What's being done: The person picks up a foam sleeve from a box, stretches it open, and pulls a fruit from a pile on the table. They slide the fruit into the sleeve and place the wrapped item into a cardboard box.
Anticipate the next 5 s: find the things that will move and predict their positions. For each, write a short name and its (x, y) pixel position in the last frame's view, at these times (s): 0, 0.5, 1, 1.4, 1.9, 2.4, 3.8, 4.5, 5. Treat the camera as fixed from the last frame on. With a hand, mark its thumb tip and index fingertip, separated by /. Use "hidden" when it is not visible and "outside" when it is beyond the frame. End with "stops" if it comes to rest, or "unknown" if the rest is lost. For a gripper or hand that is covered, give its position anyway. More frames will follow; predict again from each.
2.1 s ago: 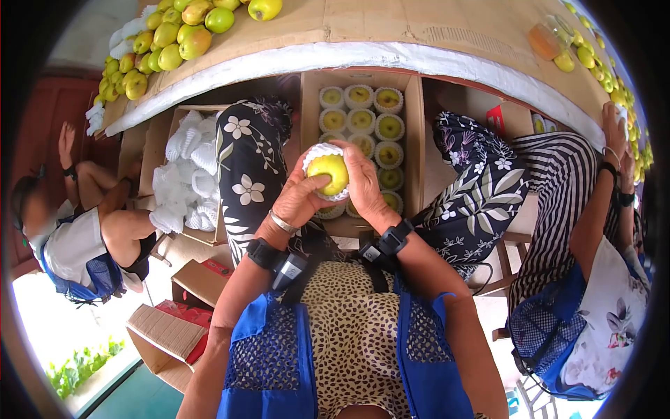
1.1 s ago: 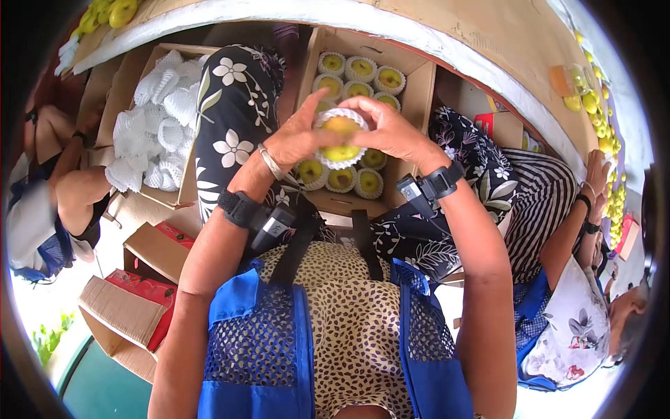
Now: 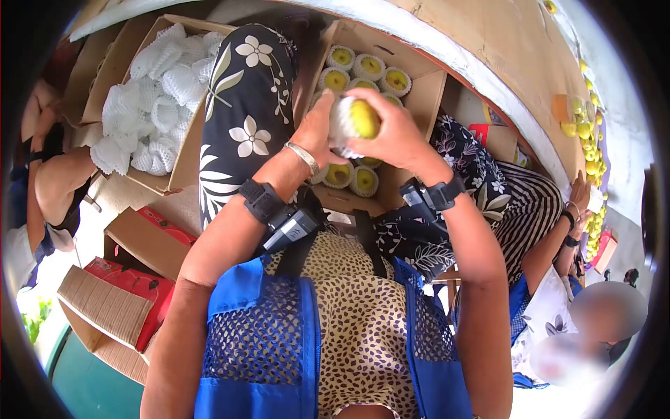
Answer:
yellow apple in white foam sleeve: (355, 122) (375, 167) (370, 160) (375, 152) (374, 153) (377, 148) (375, 159) stops
left hand: (332, 95)/(345, 105) (324, 86)/(333, 82) (329, 80)/(337, 76) (334, 86)/(343, 87) (338, 90)/(345, 90) (338, 94)/(346, 92) (336, 97)/(339, 95) (330, 103)/(332, 99) (334, 105)/(338, 100)
right hand: (351, 143)/(351, 96) (366, 166)/(381, 159) (363, 153)/(377, 158) (363, 155)/(386, 146) (363, 158)/(386, 148) (365, 154)/(389, 146) (404, 136)/(400, 132) (466, 164)/(456, 147) (472, 169)/(462, 152)

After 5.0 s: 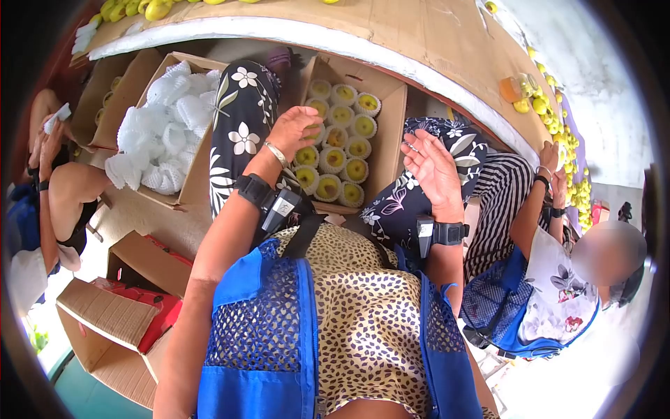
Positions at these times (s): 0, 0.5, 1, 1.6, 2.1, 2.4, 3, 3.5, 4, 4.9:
white foam net sleeve: hidden hidden hidden hidden hidden hidden hidden (217, 115) (327, 183) (360, 195)
left hand: (314, 114)/(317, 112) (282, 76)/(282, 58) (283, 97)/(286, 82) (257, 118)/(254, 104) (197, 174)/(190, 170) (186, 162)/(179, 155) (184, 158)/(179, 160) (208, 136)/(185, 103) (316, 167)/(311, 147) (349, 180)/(348, 163)
right hand: (428, 141)/(418, 133) (432, 140)/(423, 133) (423, 131)/(410, 122) (440, 143)/(423, 131) (421, 138)/(406, 132) (416, 142)/(400, 135) (402, 150)/(389, 145) (348, 137)/(339, 125) (340, 183)/(335, 157) (374, 190)/(373, 170)

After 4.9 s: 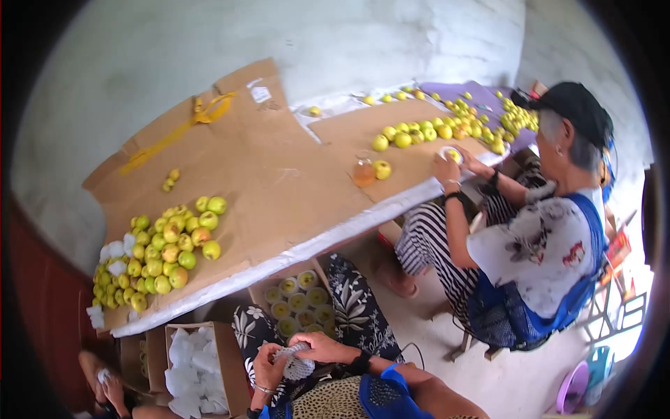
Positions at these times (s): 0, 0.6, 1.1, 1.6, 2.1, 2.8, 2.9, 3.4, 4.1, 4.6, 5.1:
white foam net sleeve: (295, 361) (294, 367) (281, 353) (257, 339) (289, 342) (283, 347) (270, 341) (273, 342) (262, 352) (253, 362) (216, 342)
left hand: (285, 357)/(278, 350) (286, 364)/(281, 353) (259, 346)/(264, 348) (269, 349)/(249, 339) (289, 360)/(279, 349) (274, 351)/(266, 340) (266, 348)/(256, 339) (262, 348)/(259, 343) (277, 365)/(271, 346) (285, 373)/(281, 364) (231, 359)/(213, 331)
right hand: (297, 355)/(292, 345) (291, 354)/(285, 349) (291, 341)/(293, 337) (276, 352)/(277, 349) (294, 324)/(292, 321) (288, 336)/(285, 322) (285, 346)/(282, 327) (289, 340)/(288, 334) (277, 361)/(263, 316) (229, 365)/(227, 355) (202, 348)/(204, 340)

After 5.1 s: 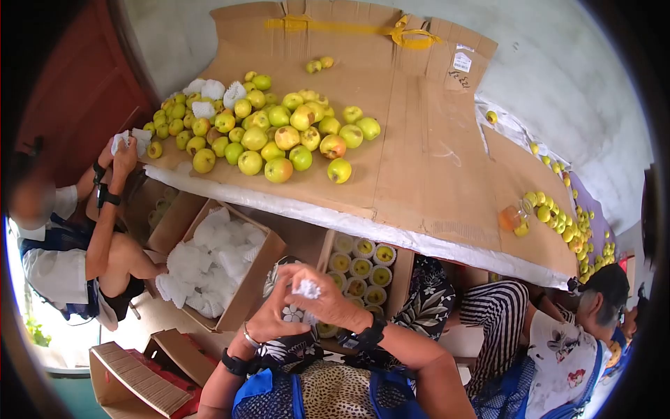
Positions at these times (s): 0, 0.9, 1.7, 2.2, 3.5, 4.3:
white foam net sleeve: (306, 297) (296, 291) (343, 248) (363, 209) (316, 191) (317, 191)
green apple: (339, 170) (339, 170) (339, 170) (353, 181) (315, 169) (317, 169)
left hand: (310, 325)/(303, 276) (285, 287)/(292, 270) (320, 240)/(345, 218) (342, 204)/(359, 187) (299, 184)/(309, 168) (300, 184)/(309, 163)
right hand: (286, 300)/(292, 289) (324, 130)/(334, 115) (337, 142)/(351, 131) (353, 146)/(367, 137) (344, 110)/(354, 106) (360, 115)/(364, 107)

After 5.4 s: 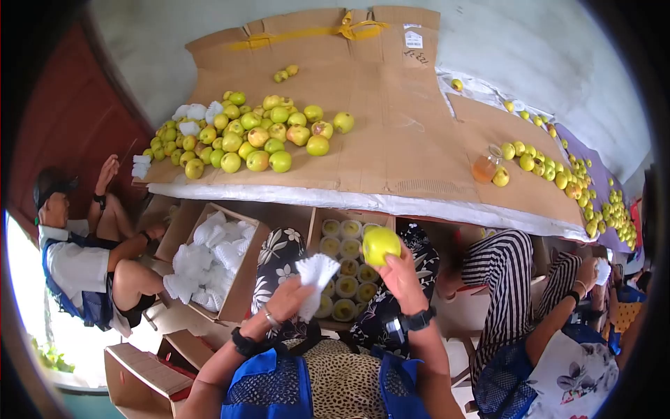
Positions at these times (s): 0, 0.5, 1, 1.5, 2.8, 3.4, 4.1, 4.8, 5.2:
white foam net sleeve: (315, 279) (328, 295) (336, 286) (341, 278) (344, 264) (348, 266) (350, 262) (350, 269) (349, 271)
yellow-green apple: (381, 246) (363, 299) (360, 288) (352, 287) (354, 274) (362, 273) (366, 270) (363, 274) (361, 274)
yellow apple with brown blemish: (322, 130) (322, 130) (322, 130) (322, 130) (322, 130) (322, 130) (238, 148) (168, 172) (166, 171)
left hand: (311, 287)/(314, 284) (314, 283)/(307, 268) (332, 284)/(333, 275) (335, 290)/(335, 286) (342, 289)/(340, 286) (292, 154)/(279, 126) (334, 132)/(316, 115) (175, 171)/(155, 175) (173, 171)/(154, 174)
right hand: (383, 257)/(379, 233) (380, 296)/(356, 285) (377, 287)/(355, 274) (351, 293)/(354, 273) (346, 282)/(368, 262) (355, 278)/(366, 263) (358, 272)/(366, 258) (350, 271)/(361, 262) (347, 275)/(358, 266)

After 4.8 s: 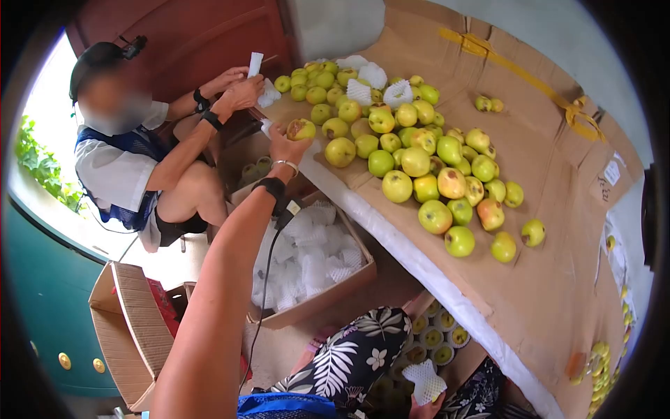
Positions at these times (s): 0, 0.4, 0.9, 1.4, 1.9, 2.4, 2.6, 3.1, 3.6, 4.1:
yellow-green apple: (430, 392) (426, 386) (424, 387) (426, 393) (424, 398) (422, 398) (429, 395) (416, 392) (419, 384) (415, 387)
left hand: (312, 138)/(280, 123) (308, 129)/(279, 116) (305, 163)/(275, 145) (419, 400)/(429, 378) (416, 396)/(421, 383) (416, 404)/(417, 402) (411, 394)/(412, 375) (412, 394)/(421, 373) (406, 386)/(411, 368) (407, 388)/(420, 371)
right hand: (424, 386)/(437, 378) (417, 383)/(430, 376) (414, 388)/(426, 379) (410, 392)/(441, 383) (413, 408)/(442, 390) (404, 401)/(432, 388) (417, 399)/(447, 393) (419, 401)/(436, 392) (419, 408)/(424, 405) (404, 398)/(432, 388)

